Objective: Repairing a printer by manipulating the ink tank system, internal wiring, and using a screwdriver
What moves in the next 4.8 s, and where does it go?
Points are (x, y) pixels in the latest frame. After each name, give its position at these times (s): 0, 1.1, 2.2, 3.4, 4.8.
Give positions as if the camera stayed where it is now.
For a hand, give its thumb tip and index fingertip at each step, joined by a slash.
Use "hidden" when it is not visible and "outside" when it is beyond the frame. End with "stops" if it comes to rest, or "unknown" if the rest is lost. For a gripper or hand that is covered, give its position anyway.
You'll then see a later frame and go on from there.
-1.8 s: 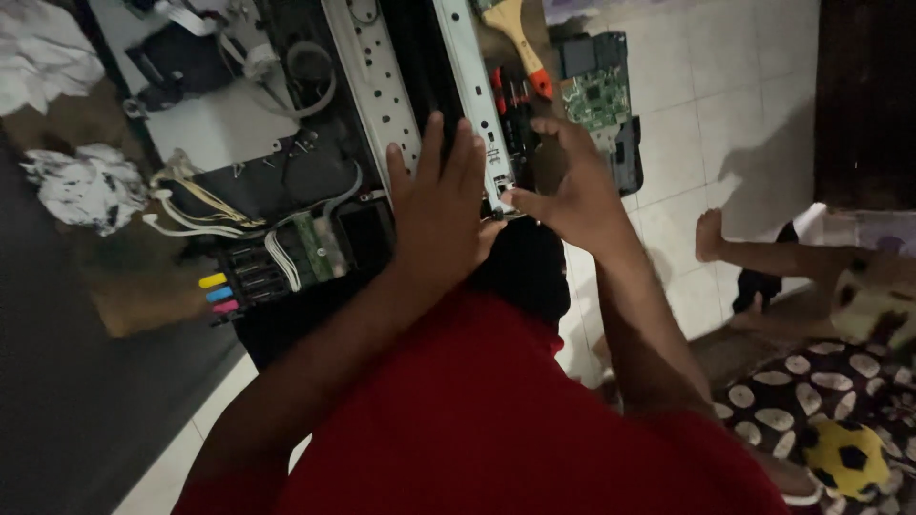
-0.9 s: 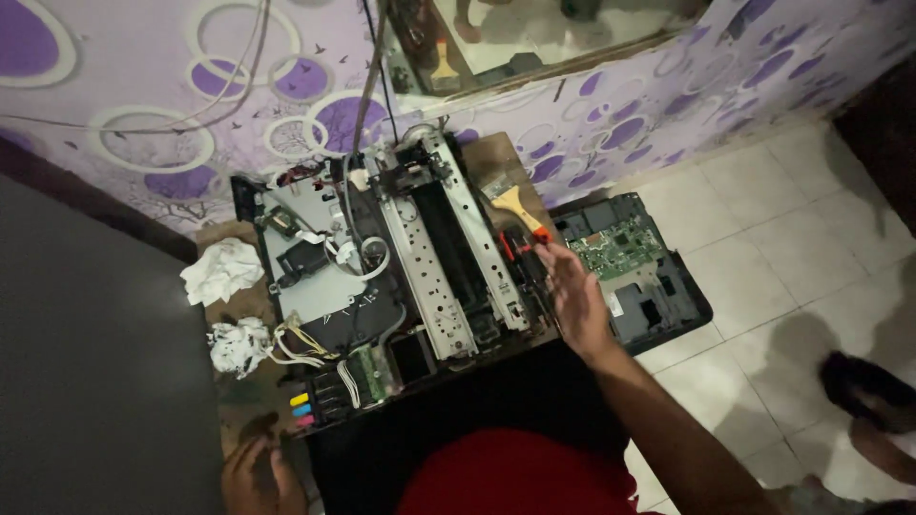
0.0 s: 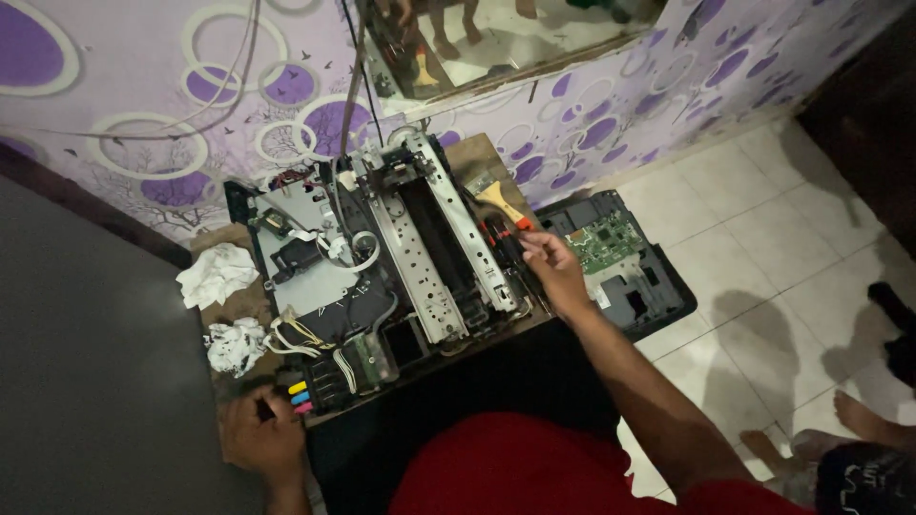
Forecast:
left hand: (263, 395)/(270, 389) (263, 399)/(269, 399) (266, 364)/(247, 346) (271, 377)/(268, 378) (270, 379)/(271, 370)
right hand: (525, 254)/(524, 239) (508, 243)/(507, 234) (486, 268)/(490, 235) (512, 250)/(511, 236) (504, 255)/(518, 235)

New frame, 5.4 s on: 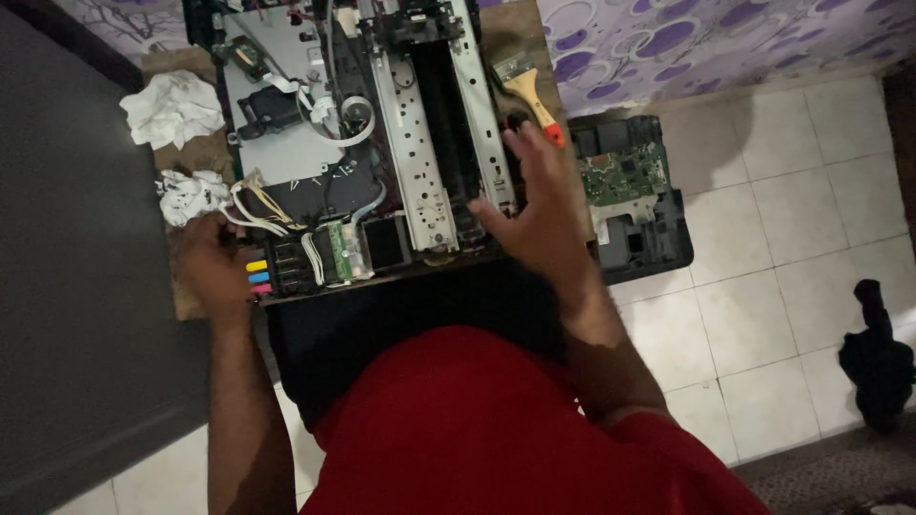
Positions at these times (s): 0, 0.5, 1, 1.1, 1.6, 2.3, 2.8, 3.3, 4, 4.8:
left hand: (242, 244)/(230, 226) (246, 242)/(233, 222) (249, 247)/(238, 224) (246, 244)/(240, 224) (305, 356)/(331, 372) (384, 354)/(414, 275) (302, 174)/(294, 139) (298, 196)/(299, 167) (303, 189)/(300, 190) (272, 202)/(291, 180)
right hand: (470, 203)/(509, 131) (538, 154)/(551, 132) (538, 146)/(550, 139) (540, 140)/(547, 138) (532, 140)/(535, 146) (526, 147)/(538, 144) (519, 163)/(540, 144) (525, 159)/(543, 147) stops

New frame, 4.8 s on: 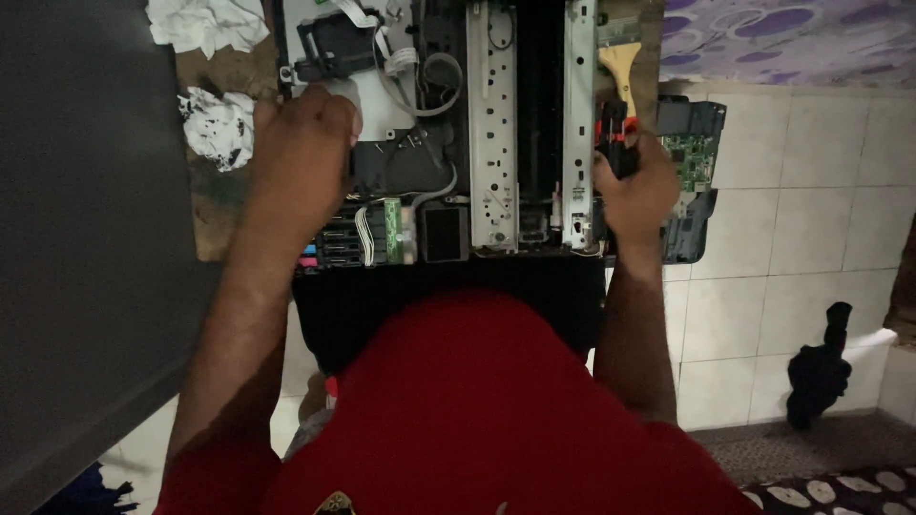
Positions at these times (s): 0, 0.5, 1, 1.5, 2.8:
black and red multi-bit screwdriver: (617, 140) (615, 138) (702, 149) (713, 182) (629, 255)
left hand: (321, 158)/(348, 139) (331, 145)/(349, 129) (355, 196)/(358, 190) (482, 243)/(491, 222) (492, 243)/(504, 213)
right hand: (601, 156)/(620, 155) (592, 156)/(618, 150) (700, 162)/(685, 140) (673, 218)/(661, 170) (555, 286)/(562, 222)

